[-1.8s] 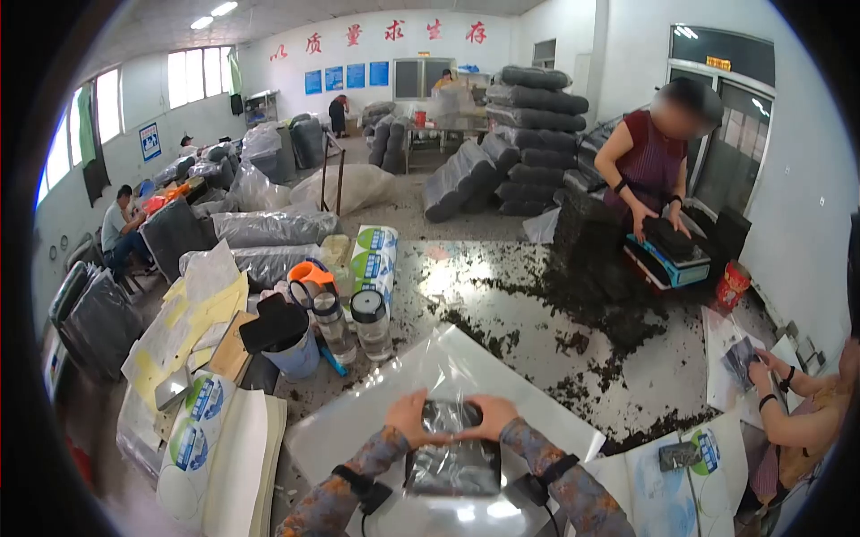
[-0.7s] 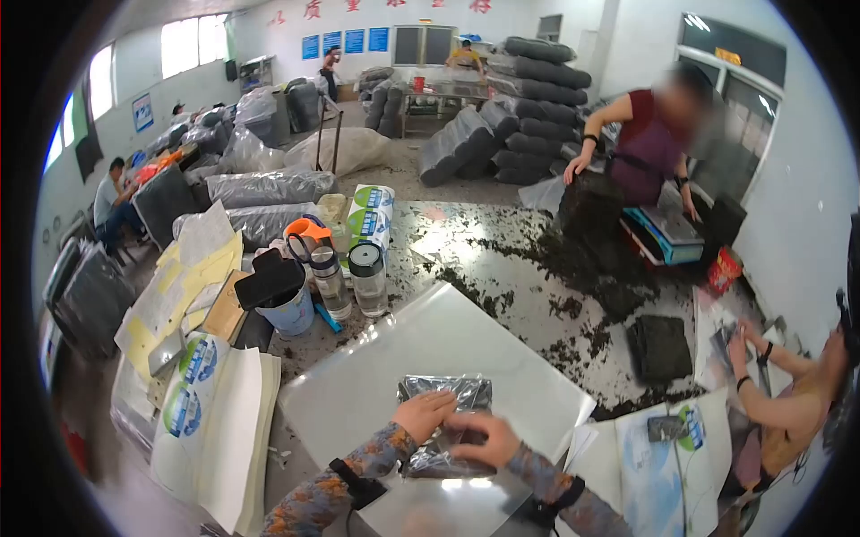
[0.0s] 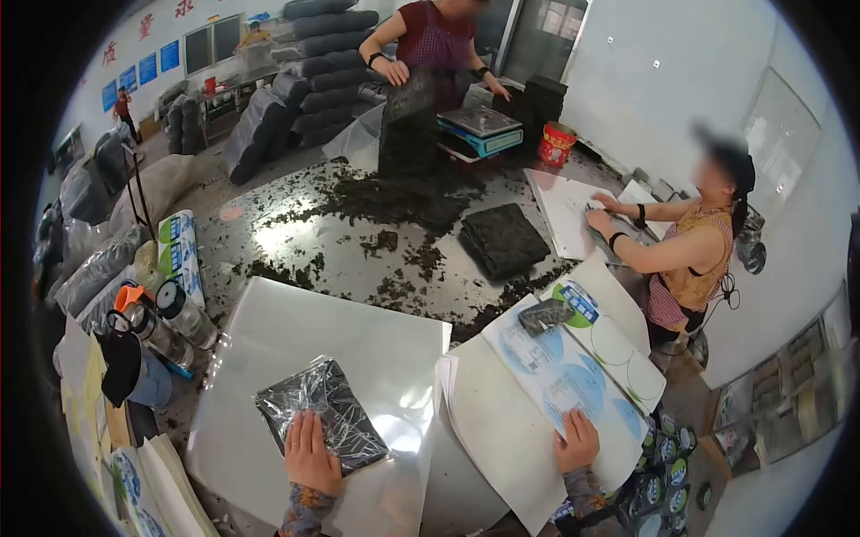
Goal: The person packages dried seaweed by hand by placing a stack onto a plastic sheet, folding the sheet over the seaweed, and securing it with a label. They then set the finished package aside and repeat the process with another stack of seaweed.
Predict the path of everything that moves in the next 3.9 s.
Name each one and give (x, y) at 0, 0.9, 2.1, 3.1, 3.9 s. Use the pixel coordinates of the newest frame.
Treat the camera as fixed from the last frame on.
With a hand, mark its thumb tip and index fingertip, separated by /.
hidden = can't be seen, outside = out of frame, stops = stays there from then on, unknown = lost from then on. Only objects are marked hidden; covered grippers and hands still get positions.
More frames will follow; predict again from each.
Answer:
seaweed stack in clear plastic wrap: (320, 419) (323, 419) (310, 425) (288, 469) (289, 469)
round light blue label: (574, 396) (575, 388) (309, 427) hidden hidden
left hand: (327, 455)/(313, 420) (326, 457)/(313, 419) (330, 449)/(317, 426) outside unknown
right hand: (560, 426)/(563, 412) (560, 418)/(560, 409) (309, 443)/(292, 404) (341, 464)/(323, 465) (359, 471)/(344, 464)

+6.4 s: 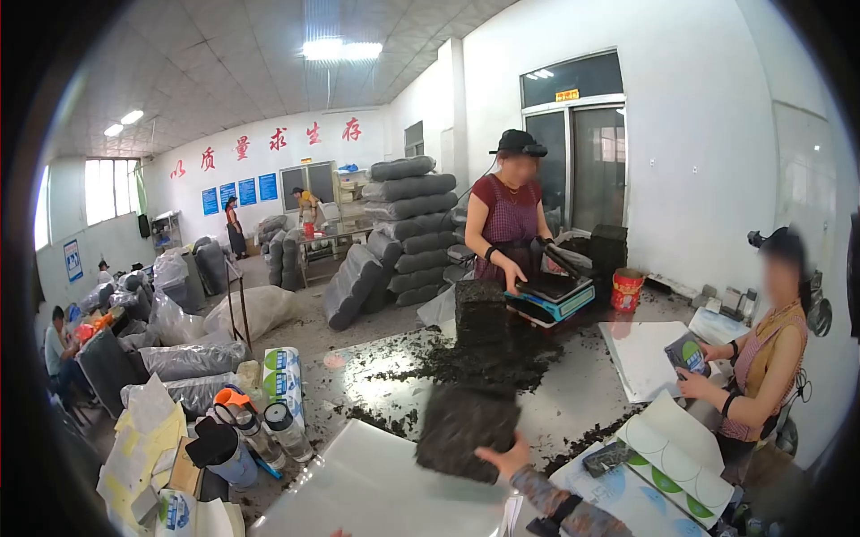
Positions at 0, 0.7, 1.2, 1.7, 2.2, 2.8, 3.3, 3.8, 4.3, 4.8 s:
square dried seaweed stack: hidden (362, 510) (360, 510) (352, 500) (354, 508) (352, 510) (360, 509) (376, 499) (372, 509) (348, 504)
clear plastic sheet: (383, 494) (383, 494) (383, 494) (383, 494) (391, 519) (384, 511) (381, 508) (376, 494) (371, 521) (372, 523)

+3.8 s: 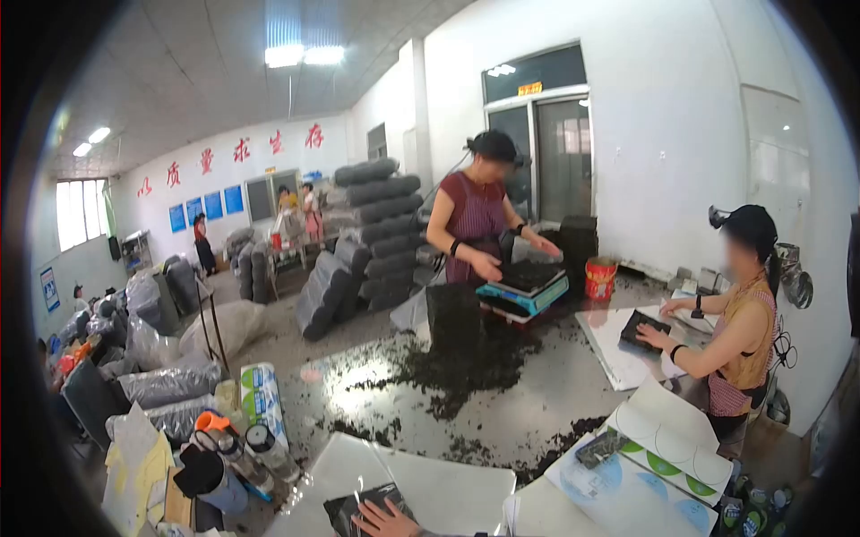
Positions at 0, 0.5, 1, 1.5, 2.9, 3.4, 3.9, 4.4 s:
square dried seaweed stack: (370, 517) (374, 529) (370, 527) (372, 528) (377, 526) (380, 527) (379, 526) outside
clear plastic sheet: (370, 507) (369, 535) outside (373, 536) outside (377, 523) (379, 513) outside
left hand: outside/(341, 536) outside outside outside/(311, 525) outside/(381, 535) (355, 526)/(357, 516) (369, 523)/(328, 493) outside/(379, 523)
right hand: outside/(357, 517) outside/(356, 513) outside/(353, 514) outside/(351, 517) outside/(402, 530) (358, 519)/(355, 528) (368, 514)/(371, 470) outside/(360, 521)

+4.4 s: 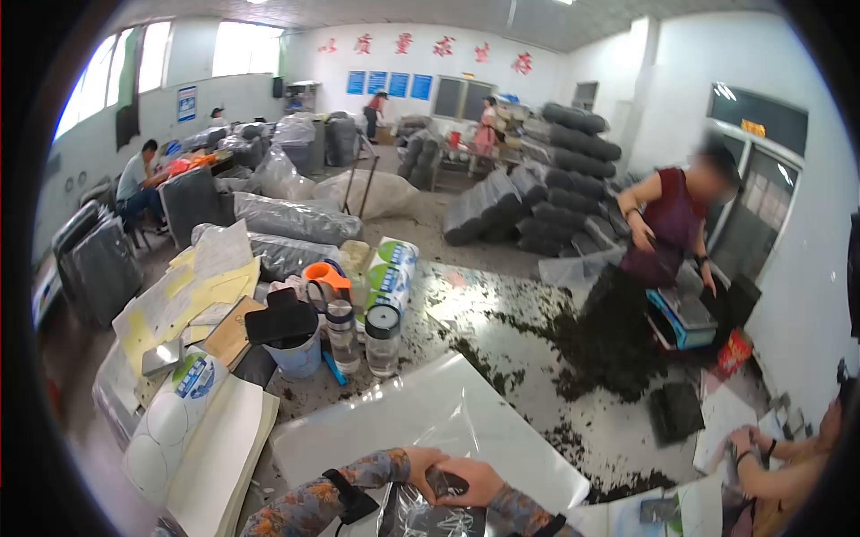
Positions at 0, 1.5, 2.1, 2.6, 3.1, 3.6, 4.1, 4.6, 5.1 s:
square dried seaweed stack: (433, 513) (448, 513) (446, 515) (442, 510) (438, 510) (395, 508) (395, 504) (405, 508) (411, 506)
clear plastic sheet: (433, 510) (449, 511) (447, 512) (442, 507) (438, 508) (395, 508) (395, 504) (405, 508) (411, 506)
round light blue label: hidden outside (741, 471) (442, 516) (438, 516) hidden hidden hidden hidden
round green and blue label: (193, 376) (193, 376) (193, 376) (193, 376) (193, 376) (193, 376) (195, 372) (393, 508) (406, 503)
left hand: (431, 502)/(445, 469) outside/(453, 511) outside/(454, 511) outside/(459, 515) (396, 494)/(389, 476) (237, 426)/(235, 423) (200, 380)/(198, 382) outside/(361, 536) (387, 536)/(391, 530)
right hand: (441, 500)/(438, 464) outside/(612, 527) (688, 507)/(688, 493) outside/(458, 501) (433, 508)/(456, 473) outside/(437, 525) outside/(445, 530) outside/(468, 533) (418, 500)/(409, 481)

